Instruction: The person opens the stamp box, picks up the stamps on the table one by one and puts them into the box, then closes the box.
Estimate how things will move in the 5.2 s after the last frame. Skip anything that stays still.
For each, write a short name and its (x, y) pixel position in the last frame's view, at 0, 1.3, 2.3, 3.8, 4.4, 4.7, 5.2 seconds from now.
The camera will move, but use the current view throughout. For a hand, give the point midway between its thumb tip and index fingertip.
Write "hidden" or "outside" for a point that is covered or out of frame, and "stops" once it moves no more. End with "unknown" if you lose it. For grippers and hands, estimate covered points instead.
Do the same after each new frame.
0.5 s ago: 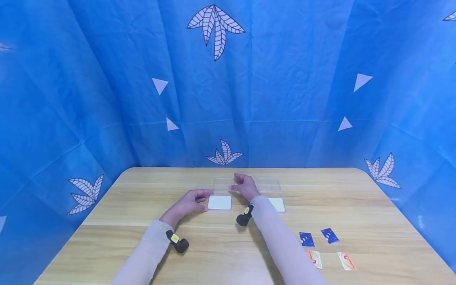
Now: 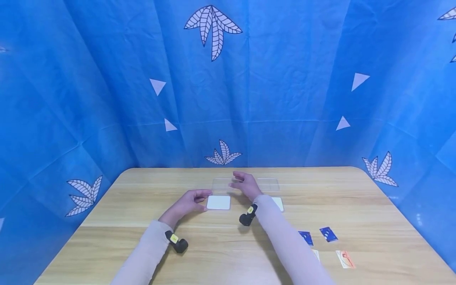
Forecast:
right hand: (228, 179) (250, 175) (271, 183) (318, 212) (328, 223) (328, 226) (327, 226)

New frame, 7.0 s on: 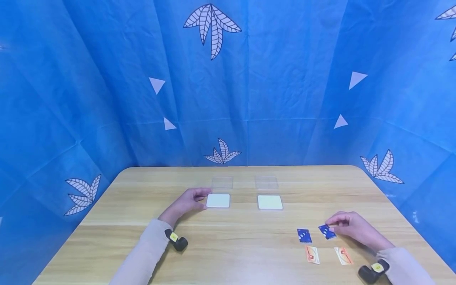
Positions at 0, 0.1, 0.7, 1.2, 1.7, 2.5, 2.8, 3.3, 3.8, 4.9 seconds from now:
blue stamp: (327, 231) (327, 231) (327, 231) (326, 232) (327, 232) (328, 233) (327, 231) (326, 229) (310, 219) (273, 210)
right hand: (326, 227) (326, 227) (324, 226) (324, 227) (325, 228) (327, 230) (326, 228) (324, 223) (312, 214) (275, 205)

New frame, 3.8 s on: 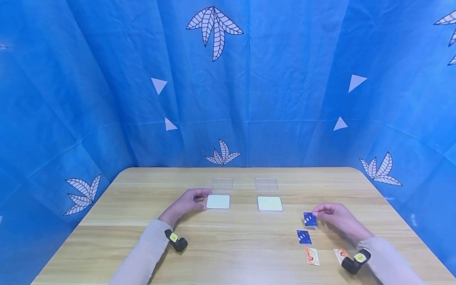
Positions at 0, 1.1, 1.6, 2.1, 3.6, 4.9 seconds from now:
blue stamp: (310, 219) (274, 210) (257, 207) (242, 204) (214, 200) (213, 200)
right hand: (311, 214) (275, 206) (260, 203) (245, 200) (217, 196) (215, 195)

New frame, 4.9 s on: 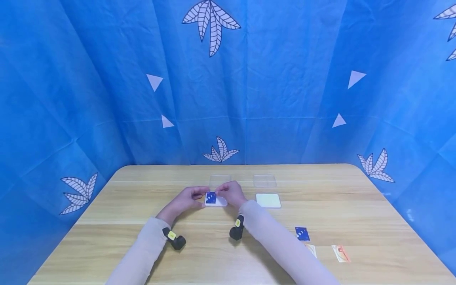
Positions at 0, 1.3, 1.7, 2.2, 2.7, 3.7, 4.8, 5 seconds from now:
right hand: (213, 193) (220, 192) (227, 196) (238, 203) (257, 204) (290, 216) (303, 231) (303, 232)

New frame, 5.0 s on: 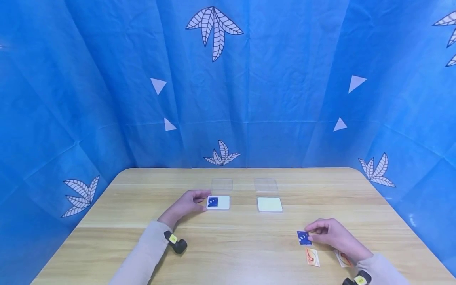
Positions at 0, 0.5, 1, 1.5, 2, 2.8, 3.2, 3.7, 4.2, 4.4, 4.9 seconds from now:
blue stamp: (304, 238) (304, 238) (304, 238) (304, 238) (305, 237) (303, 231) (302, 227) (295, 222) (280, 219) (274, 217) (258, 212)
right hand: (305, 235) (304, 236) (305, 236) (304, 236) (304, 236) (303, 230) (303, 225) (296, 219) (282, 215) (276, 212) (261, 208)

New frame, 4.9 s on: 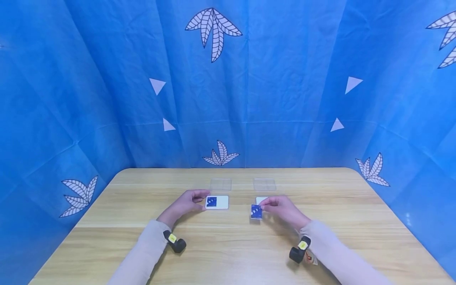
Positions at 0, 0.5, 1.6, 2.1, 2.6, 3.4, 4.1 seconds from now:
blue stamp: (256, 211) (243, 206) (227, 202) (224, 200) stops
right hand: (259, 208) (245, 203) (229, 198) (225, 197) stops

